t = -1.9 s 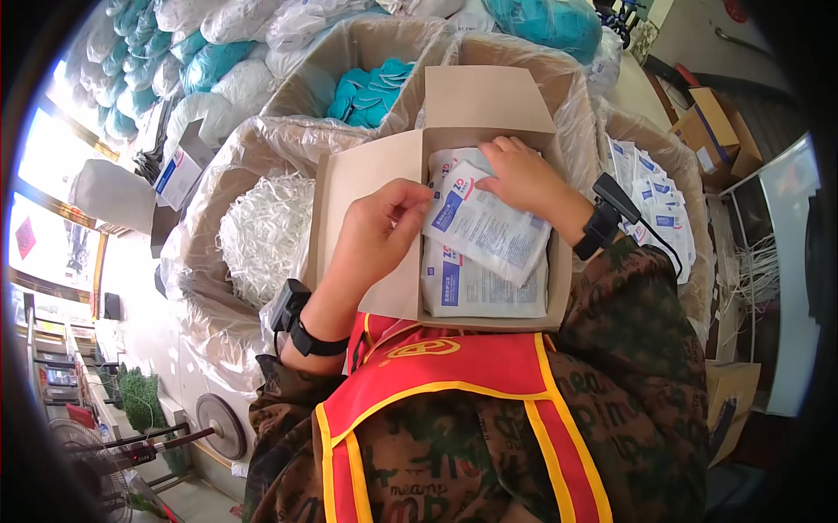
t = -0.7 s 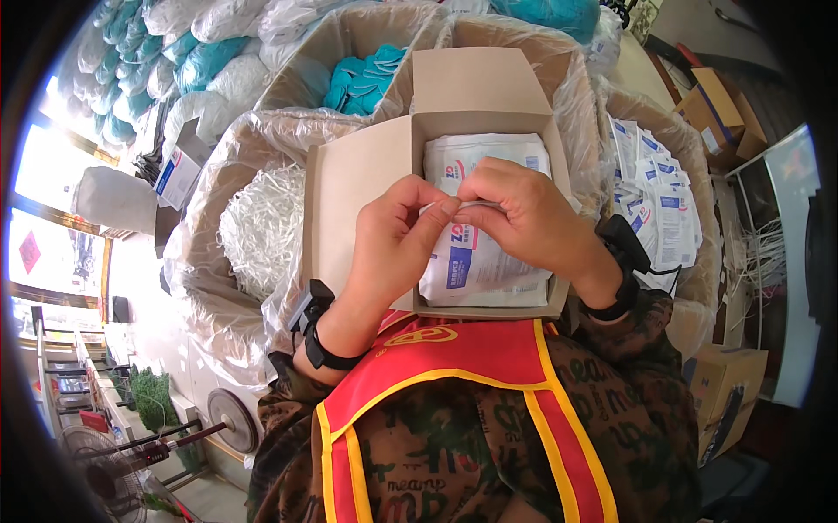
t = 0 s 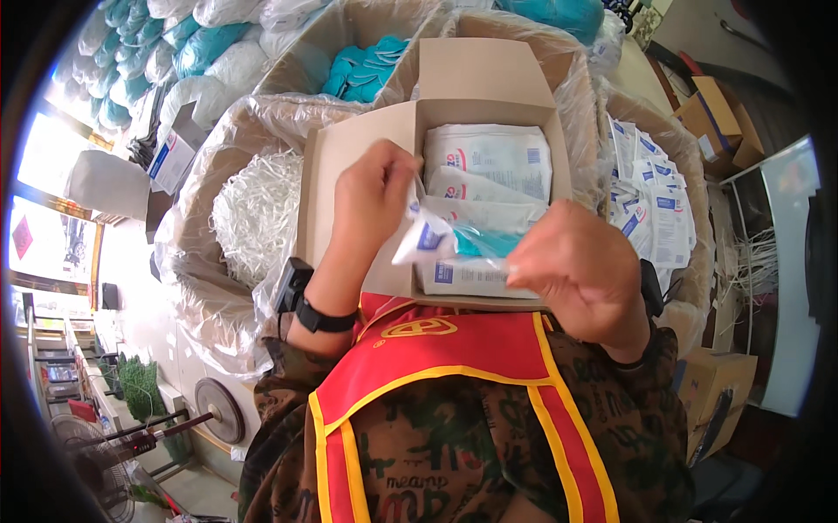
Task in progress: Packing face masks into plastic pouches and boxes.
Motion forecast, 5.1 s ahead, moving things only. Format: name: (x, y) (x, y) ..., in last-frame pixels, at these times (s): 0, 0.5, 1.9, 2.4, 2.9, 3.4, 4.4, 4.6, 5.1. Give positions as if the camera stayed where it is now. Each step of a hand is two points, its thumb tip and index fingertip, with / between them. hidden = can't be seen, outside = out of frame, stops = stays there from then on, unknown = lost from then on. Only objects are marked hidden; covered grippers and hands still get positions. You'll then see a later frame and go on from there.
white printed mask pouch: (471, 241) (484, 253) (515, 271) (511, 287) (489, 327) (487, 310) (486, 313) (530, 287) (560, 267)
white printed mask pouch: (487, 203) (487, 203) (458, 239) (480, 245) (485, 252) (500, 261) (506, 264) (505, 243) (543, 217)
bunch of teal face masks: (487, 243) hidden (337, 281) (427, 286) (391, 250) (410, 310) (423, 292) (417, 231) (262, 238)
left hand: (409, 166)/(405, 168) (475, 278)/(469, 249) (325, 188)/(325, 206) (456, 207)/(454, 208) (404, 163)/(395, 169) (472, 256)/(469, 235) (456, 243)/(455, 231) (407, 208)/(383, 208) (177, 188)/(203, 199)
right hand: (521, 276)/(522, 278) (494, 232)/(499, 226) (469, 221)/(477, 211) (477, 222)/(488, 213) (531, 308)/(541, 308) (500, 255)/(506, 252) (502, 251)/(505, 249) (560, 199)/(565, 201) (520, 188)/(523, 179)

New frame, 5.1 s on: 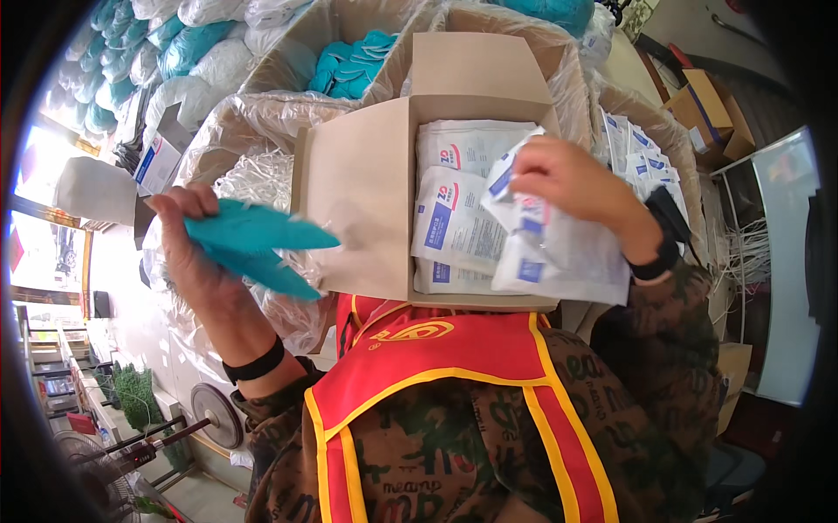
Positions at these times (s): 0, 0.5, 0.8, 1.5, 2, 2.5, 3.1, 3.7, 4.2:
white printed mask pouch: (560, 265) (533, 265) (537, 292) (499, 319) hidden hidden hidden hidden hidden
white printed mask pouch: (543, 216) (522, 239) (527, 262) hidden hidden hidden hidden hidden hidden
white printed mask pouch: (461, 222) (463, 237) (462, 251) (507, 250) (508, 307) (507, 310) (504, 291) (609, 202) (653, 175)
bunch of teal face masks: (255, 243) (349, 268) (380, 292) (402, 263) (381, 268) (400, 270) (401, 275) (387, 262) (371, 232)
left hand: (164, 193)/(192, 204) (326, 170)/(327, 199) (431, 220)/(429, 197) (404, 153)/(406, 172) (463, 257)/(477, 243) (477, 263)/(478, 248) (472, 262)/(486, 243) (417, 205)/(414, 185) (336, 153)/(342, 152)
right hand: (520, 186)/(522, 177) (483, 220)/(477, 191) (492, 232)/(485, 212) (522, 292)/(520, 291) (551, 256)/(531, 242) (529, 253)/(520, 246) (523, 249)/(520, 241) (657, 185)/(654, 171) (687, 168)/(691, 158)

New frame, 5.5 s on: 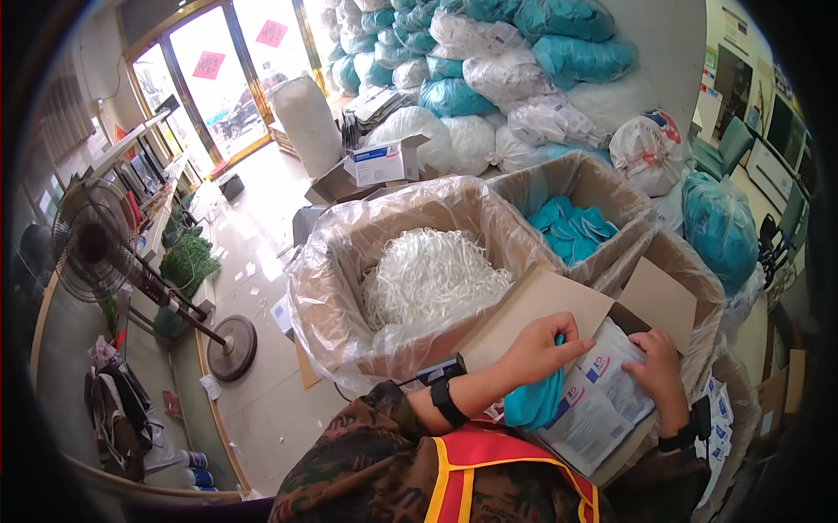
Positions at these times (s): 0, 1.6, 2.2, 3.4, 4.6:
white printed mask pouch: (602, 386) (627, 392) (650, 375) (639, 384) (639, 379)
bunch of teal face masks: (534, 395) (541, 392) (566, 396) (562, 416) (561, 416)
left hand: (590, 346)/(570, 350) (605, 376)/(610, 352) (617, 352)/(612, 348) (625, 370)/(615, 377) (615, 363)/(613, 367)
right hand: (624, 371)/(631, 342) (610, 401)/(621, 393) (638, 385)/(647, 362) (630, 402)/(634, 398) (616, 416)/(624, 414)

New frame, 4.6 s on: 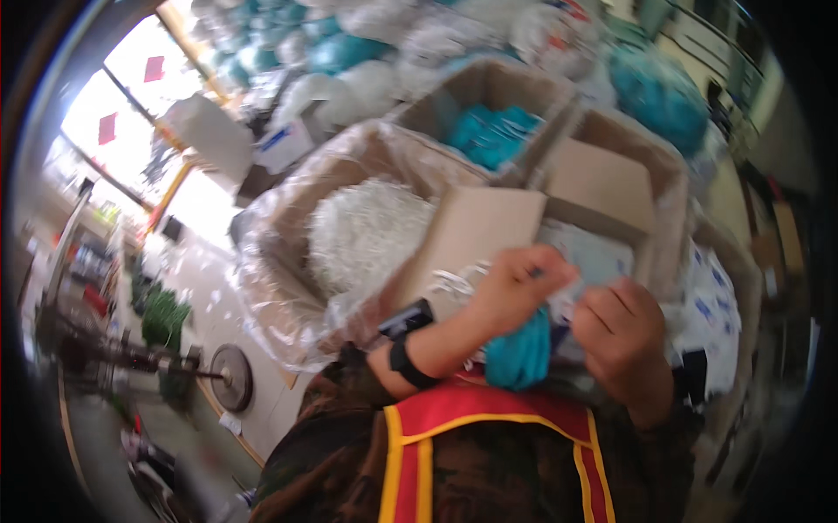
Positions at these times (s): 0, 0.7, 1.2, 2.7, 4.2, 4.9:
white printed mask pouch: (576, 301) (591, 317) (575, 350) (724, 305) stops
white printed mask pouch: hidden hidden hidden (576, 323) (559, 317) (574, 298)
bunch of teal face masks: (519, 346) (492, 335) (495, 370) (498, 305) (349, 256) (467, 308)
left hand: (563, 270)/(564, 275) (543, 306)/(572, 267) (549, 342)/(572, 297) (522, 240)/(511, 224) (284, 169)/(300, 198) (477, 233)/(465, 247)
right hand: (579, 337)/(587, 335) (611, 290)/(626, 291) (570, 317)/(577, 305) (639, 280)/(641, 267) (576, 290)/(582, 257) (569, 254)/(570, 250)

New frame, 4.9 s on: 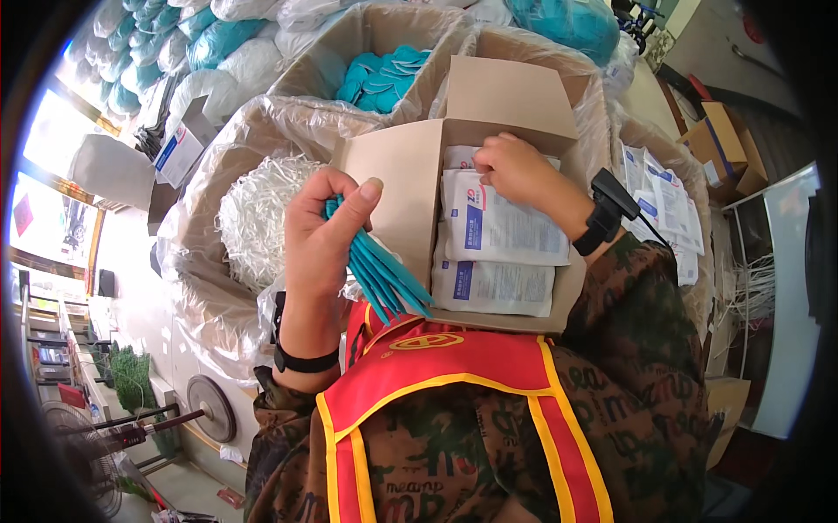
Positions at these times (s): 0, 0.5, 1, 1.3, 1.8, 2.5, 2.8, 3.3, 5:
white printed mask pouch: (504, 222) (505, 253) (506, 248) (513, 257) (507, 250) (535, 232) (539, 249) (521, 253) (690, 187)
bunch of teal face masks: (380, 269) (401, 292) (441, 284) (448, 288) (420, 262) (400, 250) (392, 246) (440, 303) (360, 156)
left hand: (366, 182)/(358, 202) (447, 224)/(438, 213) (476, 218)/(469, 215) (470, 200)/(463, 215) (459, 191)/(455, 192) (416, 154)/(414, 160) (427, 180)/(425, 166) (482, 236)/(502, 192) (345, 131)/(337, 114)
right hand: (486, 178)/(486, 173) (508, 220)/(512, 214) (508, 218)/(514, 210) (499, 233)/(510, 230) (543, 274)/(542, 262) (539, 339)/(544, 336) (567, 226)/(576, 225) (516, 195)/(522, 196) (706, 203)/(708, 205)

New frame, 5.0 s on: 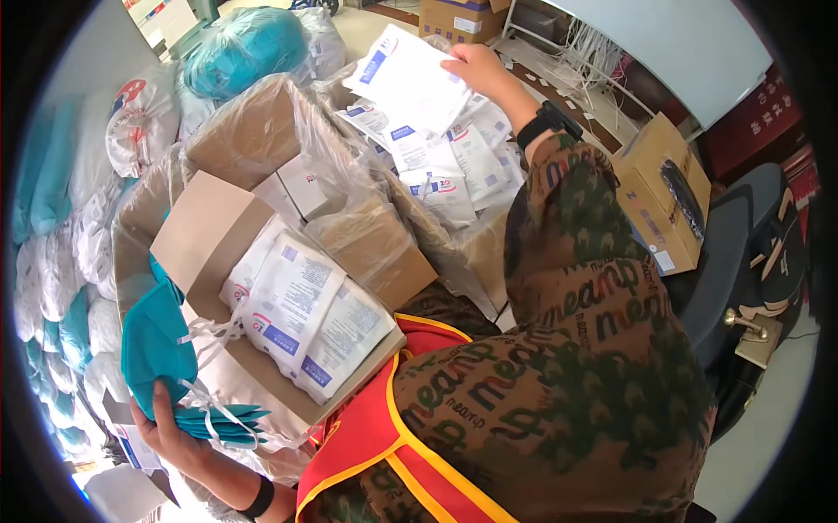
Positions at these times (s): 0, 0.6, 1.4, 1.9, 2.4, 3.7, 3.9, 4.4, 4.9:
white printed mask pouch: (409, 78) (413, 117) stops
bunch of teal face masks: (177, 379) (237, 358) (212, 392) (226, 385) (226, 348) (190, 325) (192, 318) (142, 325) (134, 392)
left hand: (154, 381)/(145, 371) (231, 338)/(220, 336) (172, 349)/(170, 342) (133, 351)/(145, 329) (151, 293)/(162, 300) (218, 372)/(214, 303) (223, 351)/(214, 306) (153, 369)/(151, 344) (147, 450)/(132, 375)
right hand: (437, 70)/(444, 67) (253, 299)/(209, 280) (292, 266)/(278, 258) (232, 234)/(219, 229) (214, 348)/(172, 315) (201, 324)/(140, 269) (211, 318)/(143, 239) (244, 331)/(240, 323) (282, 366)/(285, 367)

